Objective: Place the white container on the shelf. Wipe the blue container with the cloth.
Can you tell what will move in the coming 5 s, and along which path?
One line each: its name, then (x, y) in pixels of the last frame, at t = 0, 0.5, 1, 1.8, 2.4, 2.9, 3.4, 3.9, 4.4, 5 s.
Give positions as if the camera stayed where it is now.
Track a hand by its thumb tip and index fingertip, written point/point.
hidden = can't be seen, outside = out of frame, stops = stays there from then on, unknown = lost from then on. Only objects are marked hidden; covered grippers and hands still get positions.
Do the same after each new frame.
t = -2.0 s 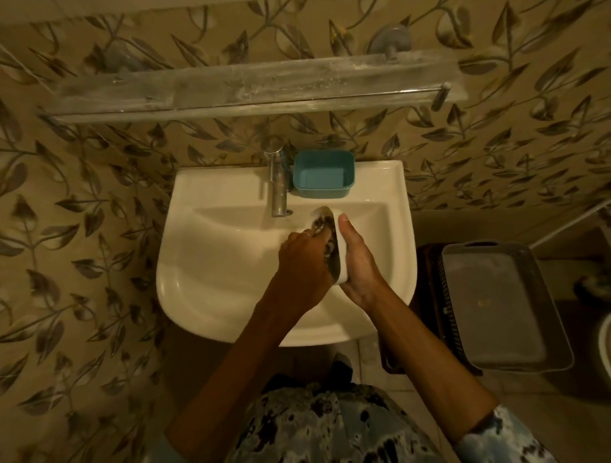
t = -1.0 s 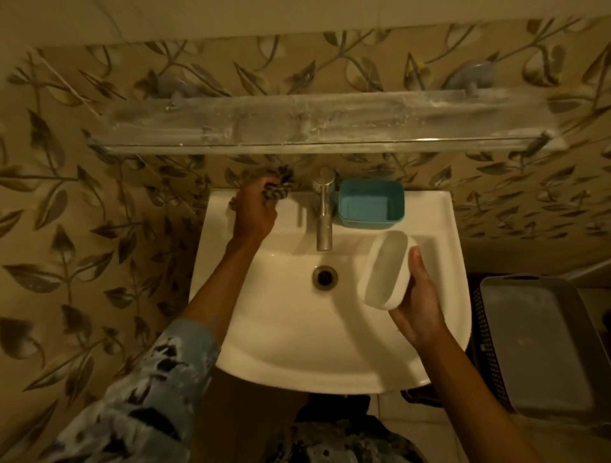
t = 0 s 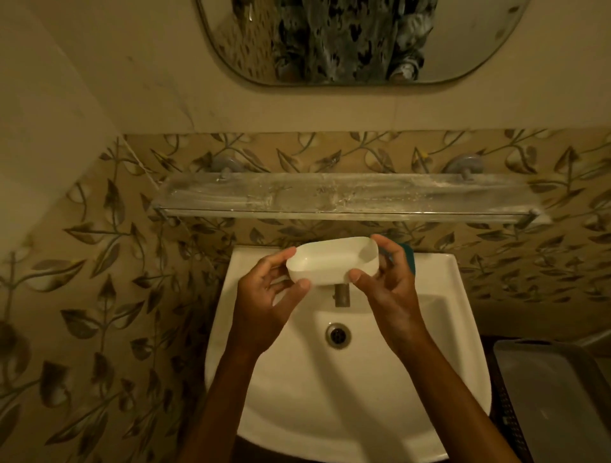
white plastic container: (333, 261) (303, 181) (289, 161) (288, 177) (300, 188) stops
striped cloth: (306, 259) (301, 259) (301, 259) (301, 259) (301, 259) (301, 259) (307, 260) (313, 264) (305, 286) (329, 315)
blue plastic container: (408, 258) (408, 258) (408, 258) (408, 258) (408, 258) (408, 258) (408, 258) (394, 282) (410, 316) (401, 329)
left hand: (309, 282)/(296, 248) (280, 197)/(259, 162) (268, 174)/(251, 144) (267, 191)/(250, 162) (282, 206)/(265, 176) (281, 279)/(283, 264) (300, 280)/(289, 249) (312, 286)/(306, 244) (312, 285)/(305, 289) (330, 308)/(325, 272)
right hand: (347, 276)/(369, 236) (319, 201)/(341, 154) (305, 179)/(324, 143) (306, 196)/(324, 156) (318, 206)/(334, 166) (373, 292)/(378, 263) (408, 331)/(400, 287) (413, 320)/(410, 294) (426, 311)/(423, 321) (426, 323)/(416, 341)

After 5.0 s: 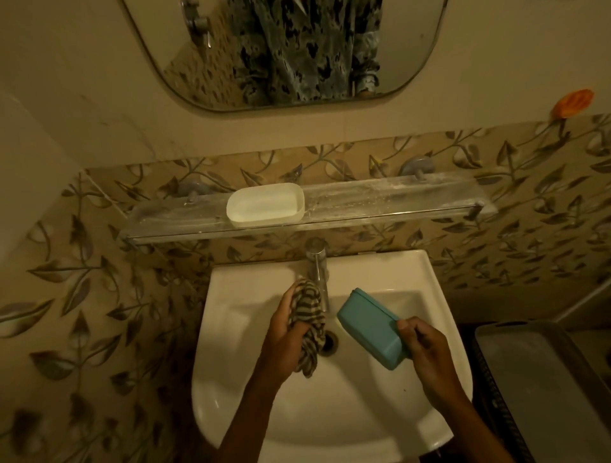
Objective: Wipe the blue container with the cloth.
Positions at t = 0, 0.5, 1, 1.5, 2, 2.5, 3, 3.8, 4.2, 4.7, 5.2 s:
striped cloth: (307, 325) (370, 319) (342, 308) (331, 300) (373, 319) (409, 356) (311, 318) (334, 356) (339, 346) (406, 321) (378, 324)
blue plastic container: (373, 328) (358, 316) (361, 336) (359, 337) (384, 340) (374, 317) (392, 320) (376, 330) (396, 328) (412, 308) (398, 327)
left hand: (308, 317)/(300, 283) (381, 339)/(376, 294) (340, 324)/(343, 282) (327, 301)/(333, 274) (366, 334)/(369, 289) (400, 382)/(409, 329) (304, 300)/(307, 277) (326, 348)/(335, 308) (333, 333)/(336, 296) (405, 351)/(405, 291) (367, 357)/(369, 291)
right hand: (398, 320)/(391, 339) (390, 315)/(377, 329) (373, 322)/(358, 331) (378, 335)/(367, 349) (398, 334)/(381, 347) (410, 330)/(396, 337) (438, 326)/(430, 344) (404, 329)/(388, 318) (431, 297)/(402, 303) (423, 293)/(409, 312) (421, 294)/(407, 314)

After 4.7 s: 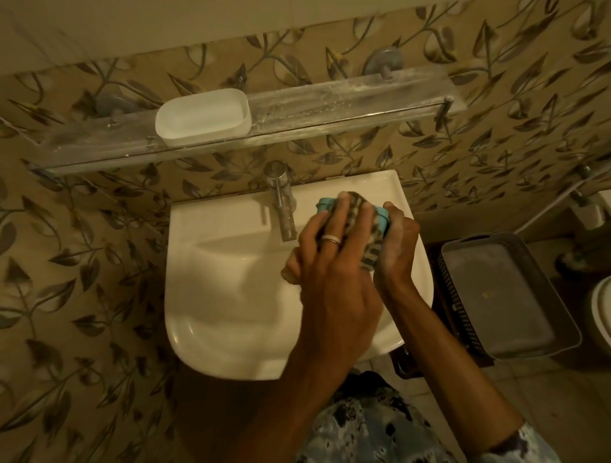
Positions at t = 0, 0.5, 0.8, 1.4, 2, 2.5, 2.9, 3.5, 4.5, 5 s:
striped cloth: (361, 229) (333, 236) (355, 245) (356, 247) (370, 256) (335, 247) (351, 256) (319, 316) (270, 250) (365, 260)
blue plastic container: (374, 221) (360, 241) (330, 227) (329, 234) (337, 245) (368, 265) (377, 265) (375, 252) (350, 256) (323, 242)
left hand: (360, 259)/(362, 199) (323, 270)/(325, 203) (362, 279)/(382, 227) (374, 282)/(392, 234) (386, 303)/(407, 248) (324, 276)/(335, 214) (338, 283)/(347, 221) (307, 310)/(316, 277) (269, 263)/(267, 215) (387, 303)/(399, 250)
right hand: (387, 206)/(371, 226) (383, 207)/(369, 227) (372, 221)/(362, 229) (357, 245)/(363, 229) (375, 251)/(374, 246) (397, 233)/(384, 262) (400, 234)/(390, 261) (440, 231)/(390, 219) (401, 228)/(382, 250) (384, 224)/(368, 239)

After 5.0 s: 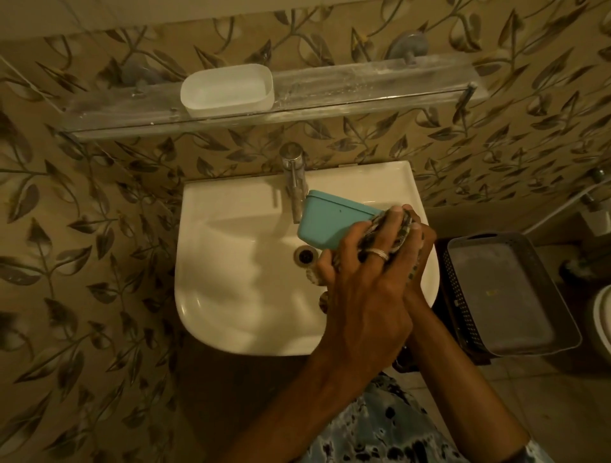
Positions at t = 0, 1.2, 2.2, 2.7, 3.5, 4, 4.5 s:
striped cloth: (380, 237) (296, 212) (314, 215) (328, 226) (315, 283) (313, 276) (307, 216)
blue plastic container: (338, 221) (365, 230) (357, 238) (365, 241) (349, 225) (359, 241) (368, 225)
left hand: (400, 277)/(413, 230) (291, 231)/(292, 182) (307, 233)/(316, 185) (317, 247)/(329, 202) (305, 273)/(313, 235) (304, 272)/(316, 225) (302, 226)/(304, 175)
right hand: (399, 205)/(382, 220) (414, 211)/(400, 230) (397, 211)/(382, 231) (402, 213)/(387, 237) (389, 218)/(378, 233) (402, 221)/(379, 225) (411, 195)/(394, 219)

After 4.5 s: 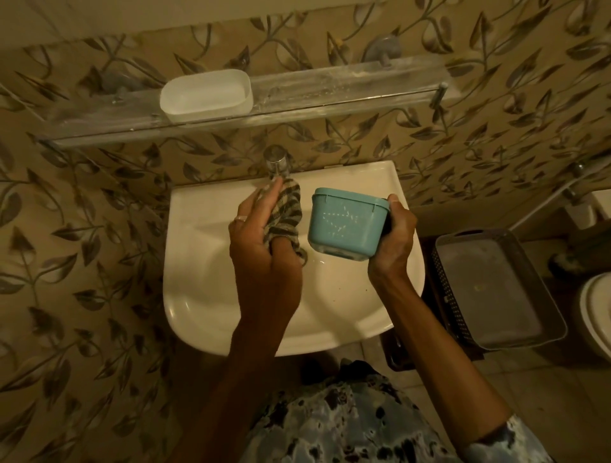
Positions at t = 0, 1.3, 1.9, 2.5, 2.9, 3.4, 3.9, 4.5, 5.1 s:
striped cloth: (284, 216) (299, 213) (323, 219) (250, 232) (331, 208) (350, 237) (314, 249) stops
blue plastic container: (347, 223) (341, 226) (351, 235) (343, 232) (352, 238) (339, 213) (347, 232) (348, 221) (348, 226)
left hand: (280, 226)/(280, 175) (295, 235)/(289, 181) (312, 242)/(316, 186) (242, 227)/(238, 192) (315, 228)/(329, 181) (332, 252)/(354, 204) (298, 274)/(315, 219) (295, 278)/(312, 219) (299, 280)/(314, 217)
right hand: (388, 192)/(371, 216) (378, 192)/(364, 219) (380, 198)/(367, 225) (377, 210)/(351, 204) (367, 204)/(340, 203) (374, 200)/(345, 199) (379, 205)/(355, 200) (380, 198)/(358, 193) (383, 202)/(361, 197)

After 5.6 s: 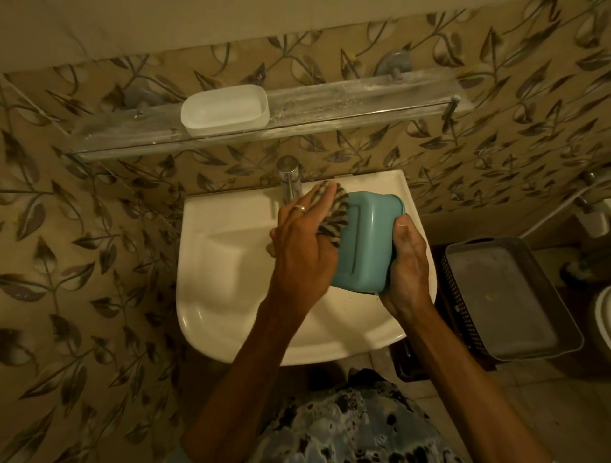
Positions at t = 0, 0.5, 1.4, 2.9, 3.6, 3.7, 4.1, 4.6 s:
striped cloth: (330, 212) (335, 197) (334, 238) (316, 221) (294, 268) (296, 270) (293, 262) (290, 232)
blue plastic container: (367, 242) (360, 251) (368, 236) (355, 235) (333, 211) (332, 206) (345, 219) (350, 224)
left hand: (320, 236)/(328, 178) (326, 221)/(346, 169) (328, 266)/(330, 201) (307, 200)/(315, 171) (313, 222)/(315, 220) (309, 224)/(312, 222) (313, 216)/(309, 210) (287, 196)/(278, 189)
right hand: (396, 212)/(373, 210) (385, 224)/(362, 216) (401, 215)/(379, 206) (379, 210)/(359, 210) (321, 242)/(324, 230) (347, 210)/(349, 186) (391, 194)/(359, 191) (385, 207)/(377, 195)

